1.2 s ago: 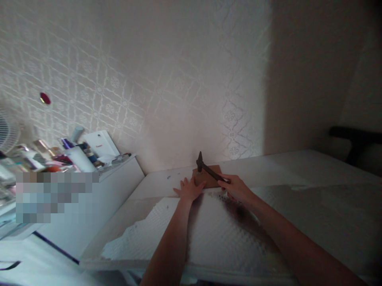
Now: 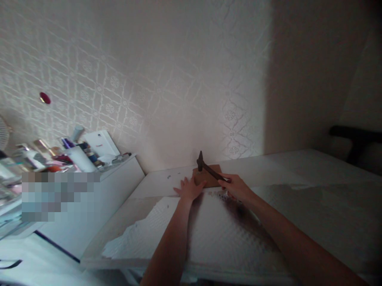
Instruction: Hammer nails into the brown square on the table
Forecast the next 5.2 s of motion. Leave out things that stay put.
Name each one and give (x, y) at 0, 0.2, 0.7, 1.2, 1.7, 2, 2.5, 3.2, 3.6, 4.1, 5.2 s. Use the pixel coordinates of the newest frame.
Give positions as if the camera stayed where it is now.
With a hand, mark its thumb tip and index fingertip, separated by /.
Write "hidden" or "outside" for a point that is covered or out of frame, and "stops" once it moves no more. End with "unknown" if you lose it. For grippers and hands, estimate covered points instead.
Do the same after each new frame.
dark hammer: (214, 172) (214, 172) (214, 173) (214, 171) (214, 173) (214, 174) (215, 172) (214, 174) (213, 173) (213, 170) (309, 118)
right hand: (220, 182)/(215, 175) (220, 181)/(215, 173) (220, 181)/(216, 174) (220, 180)/(215, 173) (220, 182)/(216, 174) (219, 181)/(216, 174) (220, 181)/(215, 173) (220, 182)/(215, 175) (219, 180)/(215, 173) (220, 179)/(214, 169) (263, 152)/(285, 144)

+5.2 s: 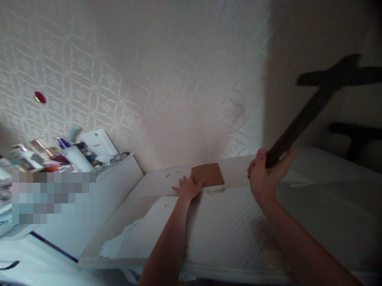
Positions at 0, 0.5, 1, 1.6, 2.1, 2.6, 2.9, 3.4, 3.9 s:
dark hammer: (307, 114) (283, 118) (214, 168) (210, 174) stops
right hand: (261, 149)/(283, 141) (252, 151)/(266, 141) (220, 182)/(214, 169) (219, 188)/(211, 174) stops

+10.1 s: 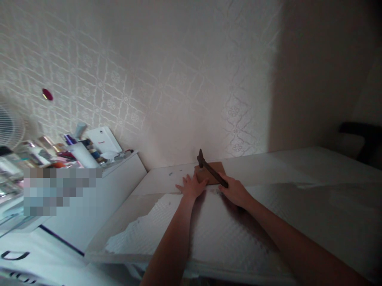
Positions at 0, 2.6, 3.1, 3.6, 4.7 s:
dark hammer: (214, 172) (239, 178) stops
small metal nail: (181, 171) (181, 171) (181, 171) hidden (193, 170)

